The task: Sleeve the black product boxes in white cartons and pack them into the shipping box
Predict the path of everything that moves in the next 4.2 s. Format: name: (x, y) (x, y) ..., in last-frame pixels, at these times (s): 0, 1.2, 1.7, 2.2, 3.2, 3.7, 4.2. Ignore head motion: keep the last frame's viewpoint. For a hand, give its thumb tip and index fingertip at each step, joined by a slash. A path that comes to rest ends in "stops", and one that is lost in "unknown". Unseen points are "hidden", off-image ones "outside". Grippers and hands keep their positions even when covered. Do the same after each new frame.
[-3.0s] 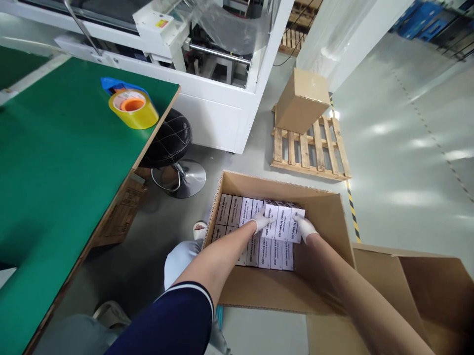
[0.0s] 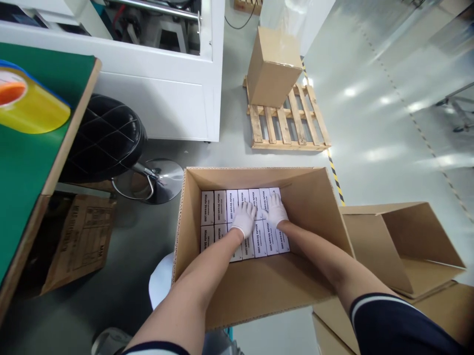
bunch of three white product boxes: (264, 204) (267, 218) hidden hidden hidden hidden hidden

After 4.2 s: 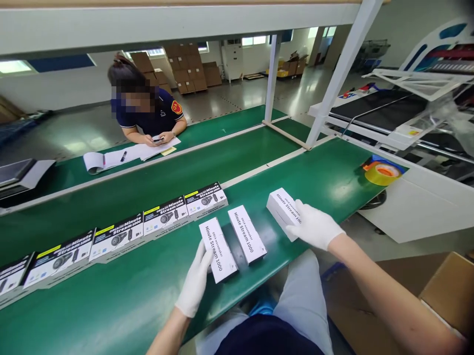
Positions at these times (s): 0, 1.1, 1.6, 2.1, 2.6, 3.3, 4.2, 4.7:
black and white product box: (286, 213) (287, 216) (316, 208) hidden hidden (299, 210) stops
black and white product box: (247, 235) (267, 222) (302, 214) (274, 218) stops
black and white product box: hidden (247, 227) (288, 218) (277, 221) stops
black and white product box: (206, 200) (206, 200) (206, 200) (206, 200) (224, 227) (230, 244) (251, 253) (184, 242)
black and white product box: (165, 217) (165, 217) (165, 217) (165, 217) (183, 249) (187, 275) (187, 268) (184, 271)
black and white product box: (117, 238) (117, 238) (117, 238) (113, 242) (117, 288) (116, 328) (123, 278) (162, 323)
right hand: (289, 225)/(294, 210) (287, 228)/(283, 218) unknown

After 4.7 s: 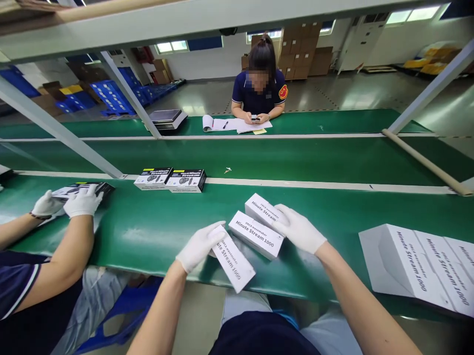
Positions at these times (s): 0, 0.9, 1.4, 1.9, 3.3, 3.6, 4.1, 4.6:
black and white product box: (265, 212) (379, 258) stops
black and white product box: (256, 235) (352, 253) stops
black and white product box: (233, 259) (327, 247) stops
black and white product box: (186, 180) (186, 180) (186, 180) (222, 205) (263, 258) (268, 248) (293, 249) (293, 246)
black and white product box: (153, 178) (153, 178) (155, 179) (194, 189) (188, 259) (230, 250) (270, 255) (270, 254)
black and white product box: hidden hidden (94, 181) (94, 181) (94, 181) (94, 181) (218, 207) (221, 217)
left hand: (226, 230)/(226, 222) (295, 206)/(294, 198) (159, 166)/(150, 165) (198, 187)/(190, 173) (170, 261)/(188, 230) (226, 227)/(231, 221) (216, 230)/(227, 195) (213, 208)/(227, 201)

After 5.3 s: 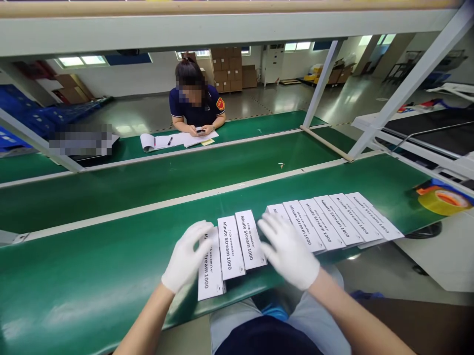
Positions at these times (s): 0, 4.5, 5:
black and white product box: (281, 223) outside outside
black and white product box: (250, 240) outside outside
black and white product box: (230, 247) outside outside
black and white product box: (210, 262) (456, 350) outside
left hand: (216, 245)/(218, 230) outside outside
right hand: (259, 243)/(255, 225) outside unknown

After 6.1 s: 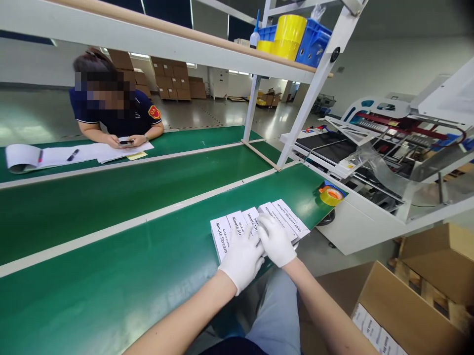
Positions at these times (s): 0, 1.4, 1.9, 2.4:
black and white product box: (256, 225) (243, 240) (239, 237) outside
black and white product box: (238, 229) (222, 247) (218, 244) (458, 352)
black and white product box: (221, 239) (199, 253) (194, 250) (379, 301)
left hand: (265, 256)/(271, 245) (208, 275)/(196, 248) (212, 271)/(204, 264) outside/(392, 341)
right hand: (261, 225)/(255, 218) (238, 265)/(245, 229) (228, 266)/(237, 241) outside

